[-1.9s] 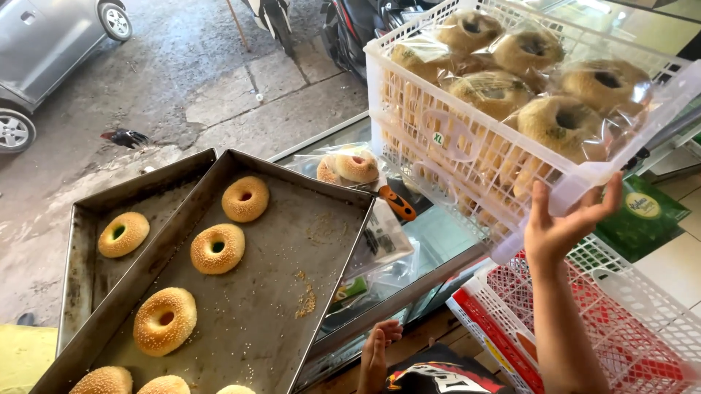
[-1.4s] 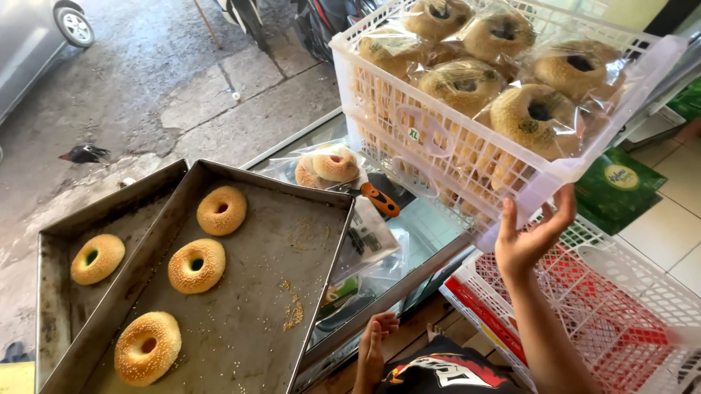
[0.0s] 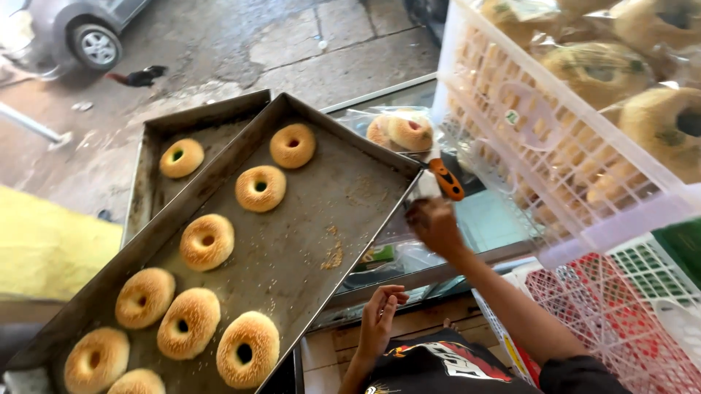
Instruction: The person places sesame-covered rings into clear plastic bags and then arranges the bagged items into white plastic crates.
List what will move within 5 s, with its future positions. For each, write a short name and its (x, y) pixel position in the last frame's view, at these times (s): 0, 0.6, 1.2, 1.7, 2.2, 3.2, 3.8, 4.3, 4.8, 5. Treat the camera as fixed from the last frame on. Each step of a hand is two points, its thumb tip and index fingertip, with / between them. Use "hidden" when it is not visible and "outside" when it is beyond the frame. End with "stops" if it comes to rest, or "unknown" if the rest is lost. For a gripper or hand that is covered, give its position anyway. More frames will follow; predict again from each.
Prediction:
bagged sesame ring: (410, 130) (409, 118) (457, 286) (466, 296) (447, 292) (427, 322) (415, 310) (427, 304) (430, 282) (425, 278)
left hand: (393, 295)/(403, 290) (371, 314)/(377, 304) (400, 280)/(401, 249) (432, 285)/(440, 247) (407, 265)/(423, 259) (414, 285)/(420, 272) (380, 275)/(387, 261) (386, 275)/(395, 245) (398, 258)/(415, 254) (385, 251)/(404, 249)
right hand: (417, 219)/(412, 213) (422, 131)/(426, 129) (498, 271)/(500, 269) (500, 290)/(502, 289) (474, 294)/(487, 278) (426, 265)/(431, 263) (501, 241)/(505, 238) (453, 306)/(436, 274) (469, 258)/(443, 254) (453, 250)/(435, 250)

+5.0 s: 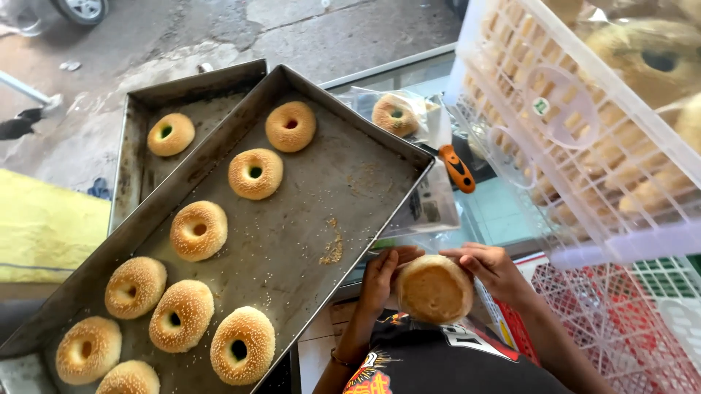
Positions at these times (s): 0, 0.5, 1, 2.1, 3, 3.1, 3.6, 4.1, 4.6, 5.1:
bagged sesame ring: (435, 289) (425, 272) (424, 263) (426, 273) (682, 323) (629, 311) (555, 282) (546, 265) (554, 257) (554, 257)
left hand: (392, 251)/(412, 248) (386, 247)/(399, 236) (379, 245)/(388, 250) (398, 236)/(414, 238) (400, 215)/(416, 219) (399, 215)/(414, 219) (404, 214)/(413, 216) (406, 210)/(414, 212) (401, 211)/(410, 212) (415, 239)/(423, 239)
right hand: (465, 255)/(445, 252) (450, 242)/(435, 232) (454, 227)/(455, 230) (440, 265)/(437, 256) (691, 330)/(695, 337) (664, 321)/(668, 331) (568, 278)/(566, 281) (546, 259)/(541, 263) (477, 259)/(472, 256) (410, 136)/(410, 120)

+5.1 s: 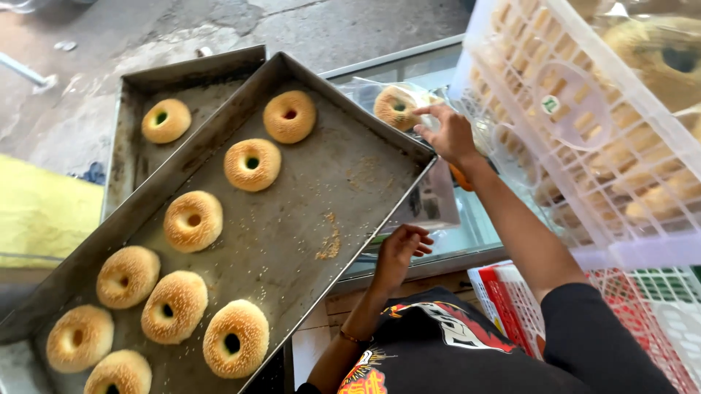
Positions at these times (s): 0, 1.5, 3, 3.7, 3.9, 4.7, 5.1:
bagged sesame ring: (398, 108) (475, 246) (443, 267) (453, 269) (465, 264) (486, 293) (471, 287)
left hand: (416, 234)/(424, 234) (435, 226)/(454, 192) (413, 224)/(423, 204) (424, 228)/(435, 206) (433, 224)/(452, 222) (453, 249)/(481, 242) (442, 242)/(444, 246)
right hand: (416, 129)/(415, 112) (544, 220)/(520, 224) (611, 180)/(597, 183) (499, 249)/(495, 246) (536, 246)/(523, 238) (555, 279)/(543, 264) (539, 261)/(527, 252)

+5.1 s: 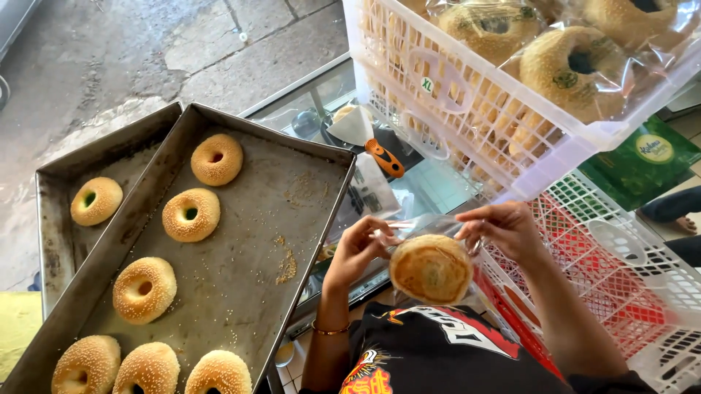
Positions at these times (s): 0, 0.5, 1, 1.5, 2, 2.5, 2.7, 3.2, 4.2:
bagged sesame ring: (430, 269) (415, 259) (407, 258) (391, 256) (410, 263) (437, 280) (437, 279) (426, 268) (508, 250)
left hand: (384, 235)/(387, 237) (368, 219)/(369, 224) (382, 232)/(378, 237) (357, 230)/(356, 233) (351, 235)/(359, 210) (388, 237)/(403, 222) (382, 239)/(398, 235) (394, 239)/(377, 236) (472, 244)/(471, 235)
right hand: (474, 224)/(462, 220) (465, 217)/(454, 218) (432, 253)/(410, 227) (448, 251)/(451, 211) (448, 231)/(429, 228) (479, 246)/(460, 234) (484, 247)/(476, 254) (499, 242)/(483, 242) (525, 247)/(518, 246)

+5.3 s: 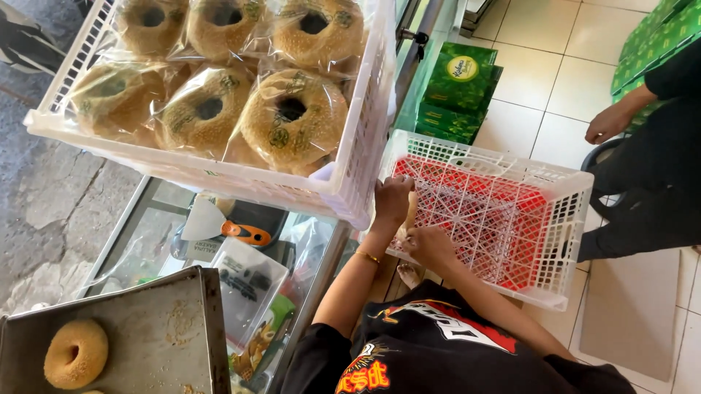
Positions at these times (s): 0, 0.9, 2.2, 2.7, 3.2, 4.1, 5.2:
bagged sesame ring: (409, 212) (397, 216) (390, 223) (398, 242) stops
empty clear plastic bag: hidden hidden hidden hidden (250, 343) (256, 354) (291, 390)
left hand: (409, 188)/(412, 189) (390, 236)/(377, 219) (368, 258)/(362, 252) (278, 359)/(288, 355) (258, 367)/(242, 359) (260, 364)/(235, 363) (282, 369)/(281, 387)
right hand: (403, 243)/(409, 238) (404, 216)/(409, 191) (398, 213)/(404, 228) (358, 344)/(347, 323) (265, 347)/(252, 348) (260, 351)/(261, 344) (292, 391)/(283, 369)

